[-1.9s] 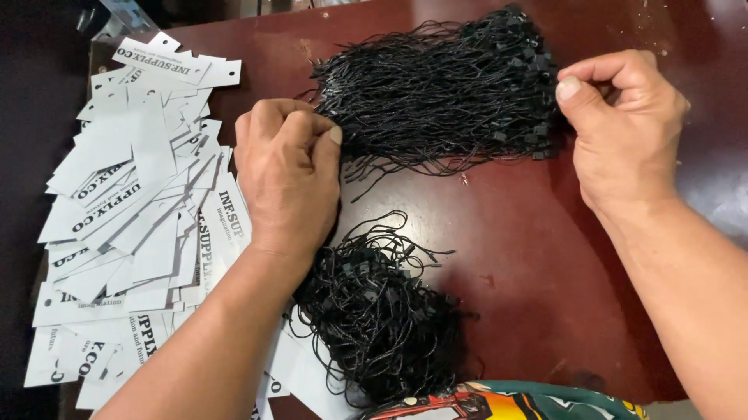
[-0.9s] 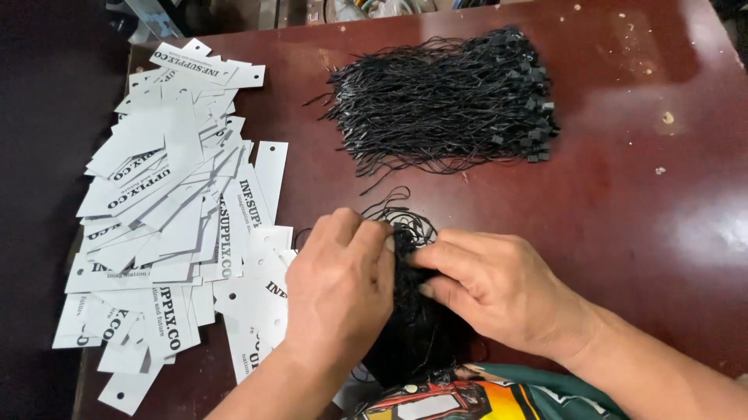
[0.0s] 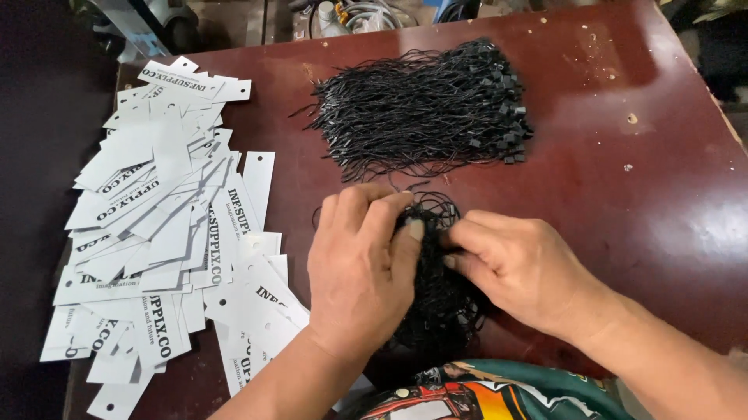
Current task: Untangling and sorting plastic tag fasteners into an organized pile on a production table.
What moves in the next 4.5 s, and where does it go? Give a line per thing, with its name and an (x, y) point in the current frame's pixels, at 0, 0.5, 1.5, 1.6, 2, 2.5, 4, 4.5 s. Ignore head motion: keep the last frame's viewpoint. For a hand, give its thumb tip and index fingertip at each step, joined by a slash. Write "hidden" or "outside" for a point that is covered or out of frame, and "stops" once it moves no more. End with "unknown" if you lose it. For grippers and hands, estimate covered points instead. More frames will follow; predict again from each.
tangled clump of black tag fasteners: (430, 286) (430, 277) (436, 271) (437, 271) (439, 265) (374, 235) (436, 269) (436, 269)
black string tag fastener: hidden hidden hidden hidden (473, 272) (488, 237) (481, 173) (489, 217)
left hand: (419, 226)/(408, 205) (417, 241)/(406, 222) (414, 236)/(402, 223) (413, 235)/(403, 223) (416, 235)/(403, 223) (495, 272)/(471, 251) (402, 234)/(409, 245) (478, 267)/(460, 184)
right hand: (449, 256)/(453, 244) (461, 278)/(455, 262) (464, 289)/(463, 274) (466, 293)/(465, 272) (495, 282)/(507, 289) (516, 246)/(513, 246) (558, 102)/(567, 109) (532, 202)/(531, 196)

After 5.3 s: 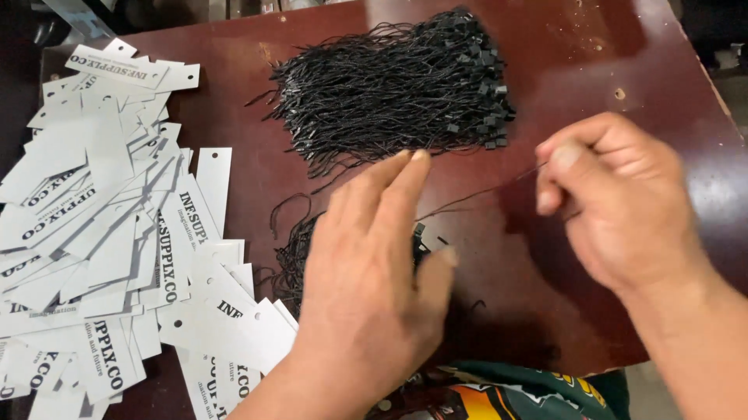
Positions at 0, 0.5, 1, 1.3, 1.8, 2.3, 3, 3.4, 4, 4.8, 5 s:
tangled clump of black tag fasteners: (299, 262) (304, 251) (361, 284) (361, 284) (361, 284) (361, 284) (361, 284) (361, 284) (411, 274) (370, 286) (370, 286)
black string tag fastener: (479, 192) (502, 195) (684, 188) (522, 200) (404, 171) (413, 102) (400, 102) hidden hidden hidden hidden
black string tag fastener: hidden hidden hidden hidden hidden hidden hidden hidden (451, 240) (456, 180) (460, 204)
left hand: (436, 253)/(423, 167) (461, 257)/(438, 198) (423, 253)/(415, 234) (498, 251)/(501, 265) (290, 195)/(289, 212) (292, 119)/(294, 130) (296, 121)/(291, 115) (351, 199)/(355, 188) (405, 233)/(396, 210) (396, 217)/(397, 242) (427, 236)/(421, 262)
right hand: (554, 153)/(549, 153) (587, 152)/(590, 152) (665, 102)/(671, 96) (554, 170)/(560, 151) (507, 152)/(517, 141) (520, 78)/(525, 70) (500, 86)/(499, 81) (435, 241)/(429, 230) (470, 220)/(462, 218) (533, 154)/(533, 146) (506, 169)/(500, 165)

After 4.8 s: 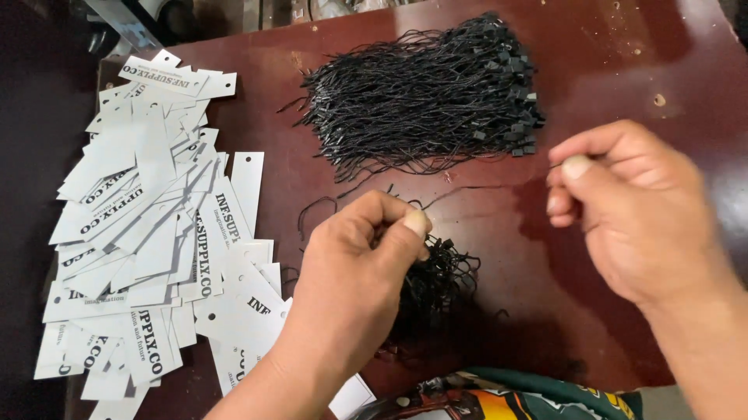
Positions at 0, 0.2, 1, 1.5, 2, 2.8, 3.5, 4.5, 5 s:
tangled clump of black tag fasteners: (430, 282) (430, 282) (430, 282) (430, 282) (430, 282) (455, 292) (322, 261) stops
black string tag fastener: (485, 187) (489, 211) (432, 155) (424, 110) (428, 106) hidden hidden hidden hidden
black string tag fastener: hidden hidden hidden hidden hidden (470, 220) (469, 225) (517, 214) (536, 213)
left hand: (423, 222)/(423, 246) (455, 243)/(449, 269) (322, 155)/(318, 180) (311, 123)/(311, 131) (316, 138)/(309, 124) (441, 236)/(436, 245) (440, 256)/(441, 258) (456, 250)/(459, 262) (492, 260)/(485, 277)
right hand: (566, 161)/(567, 153) (536, 175)/(531, 171) (549, 145)/(562, 148) (537, 86)/(537, 84) (537, 101)/(528, 89) (492, 200)/(478, 197) (505, 181)/(493, 187) (576, 172)/(577, 174) (583, 172)/(577, 166)

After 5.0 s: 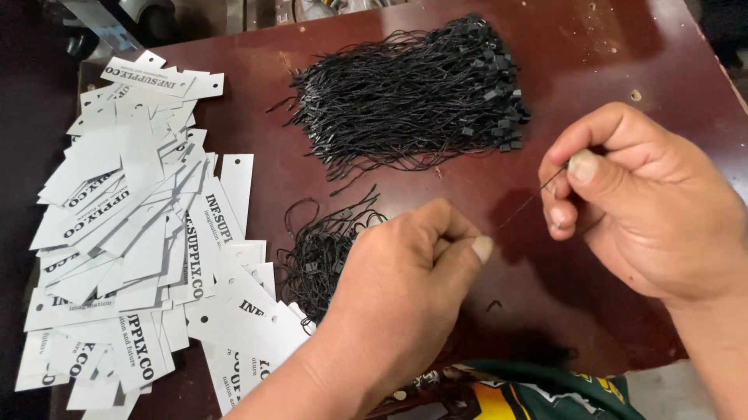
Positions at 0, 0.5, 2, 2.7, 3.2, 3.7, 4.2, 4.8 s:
tangled clump of black tag fasteners: (321, 262) (317, 252) (381, 274) (381, 274) (381, 274) (412, 287) (417, 286) (414, 263)
black string tag fastener: (526, 203) (557, 162) (429, 103) (422, 108) hidden hidden hidden hidden
left hand: (486, 250)/(478, 267) (422, 252)/(422, 249) (320, 121)/(321, 123) (316, 129)/(315, 134) (351, 174)/(347, 157) (392, 230)/(390, 222) (396, 233)/(392, 222) (459, 244)/(434, 184)
right hand: (568, 163)/(562, 158) (700, 65)/(698, 47) (533, 79)/(532, 75) (524, 83)/(519, 83) (454, 254)/(468, 248) (454, 269)/(474, 275) (474, 258)/(467, 251) (487, 249)/(476, 247)

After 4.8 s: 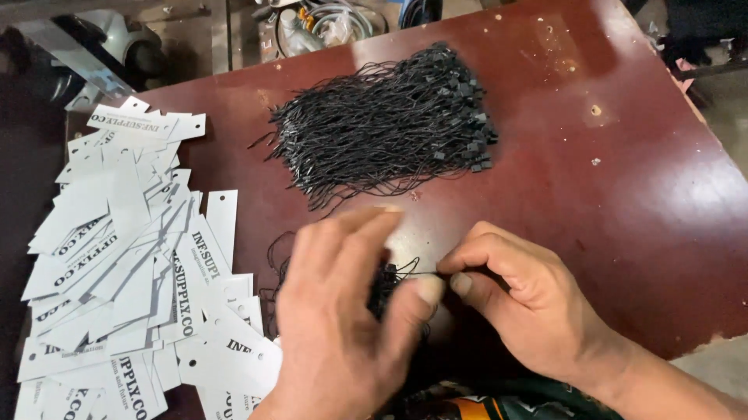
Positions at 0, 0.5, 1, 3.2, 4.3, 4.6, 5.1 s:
tangled clump of black tag fasteners: (383, 297) (406, 323) (393, 312) (386, 304) (367, 311) (361, 313) (361, 313)
black string tag fastener: (425, 274) (460, 270) (481, 239) (630, 188) (450, 217) (405, 225) (400, 210)
left hand: (423, 277)/(397, 221) (396, 286)/(400, 281) (388, 292)/(384, 260) (406, 314)/(370, 273) (439, 269)/(425, 289) (288, 196)/(298, 216) (402, 247)/(422, 266)
right hand: (455, 276)/(446, 274) (517, 260)/(515, 254) (578, 204)/(565, 204) (643, 216)/(634, 182) (453, 287)/(417, 207) (502, 247)/(492, 260) (420, 283)/(442, 303)

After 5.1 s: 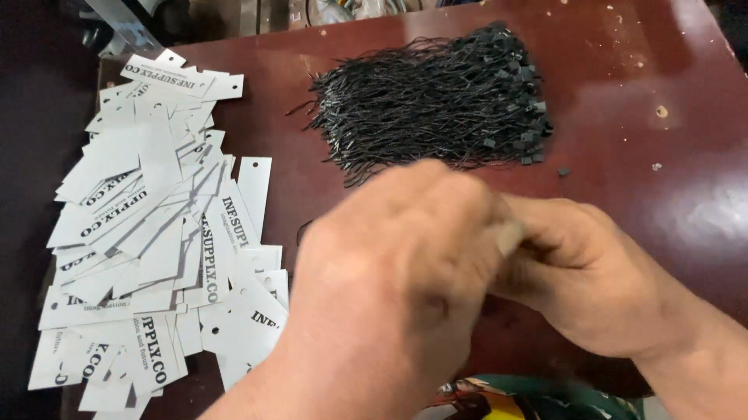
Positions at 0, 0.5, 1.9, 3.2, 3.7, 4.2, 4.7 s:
black string tag fastener: (452, 188) (448, 171) hidden hidden hidden hidden hidden
black string tag fastener: hidden (583, 284) (592, 267) (542, 259) (448, 180) (433, 115) hidden
left hand: (483, 221)/(502, 245) (314, 146)/(322, 168) (329, 144)/(298, 90) (512, 284)/(514, 295) (332, 168)/(328, 180) (329, 128)/(313, 137) (330, 174)/(317, 135)
right hand: (480, 266)/(499, 291) (554, 195)/(540, 197) (582, 139)/(574, 126) (579, 229)/(549, 233) (566, 182)/(543, 179) (544, 99)/(540, 98) (498, 264)/(492, 254)

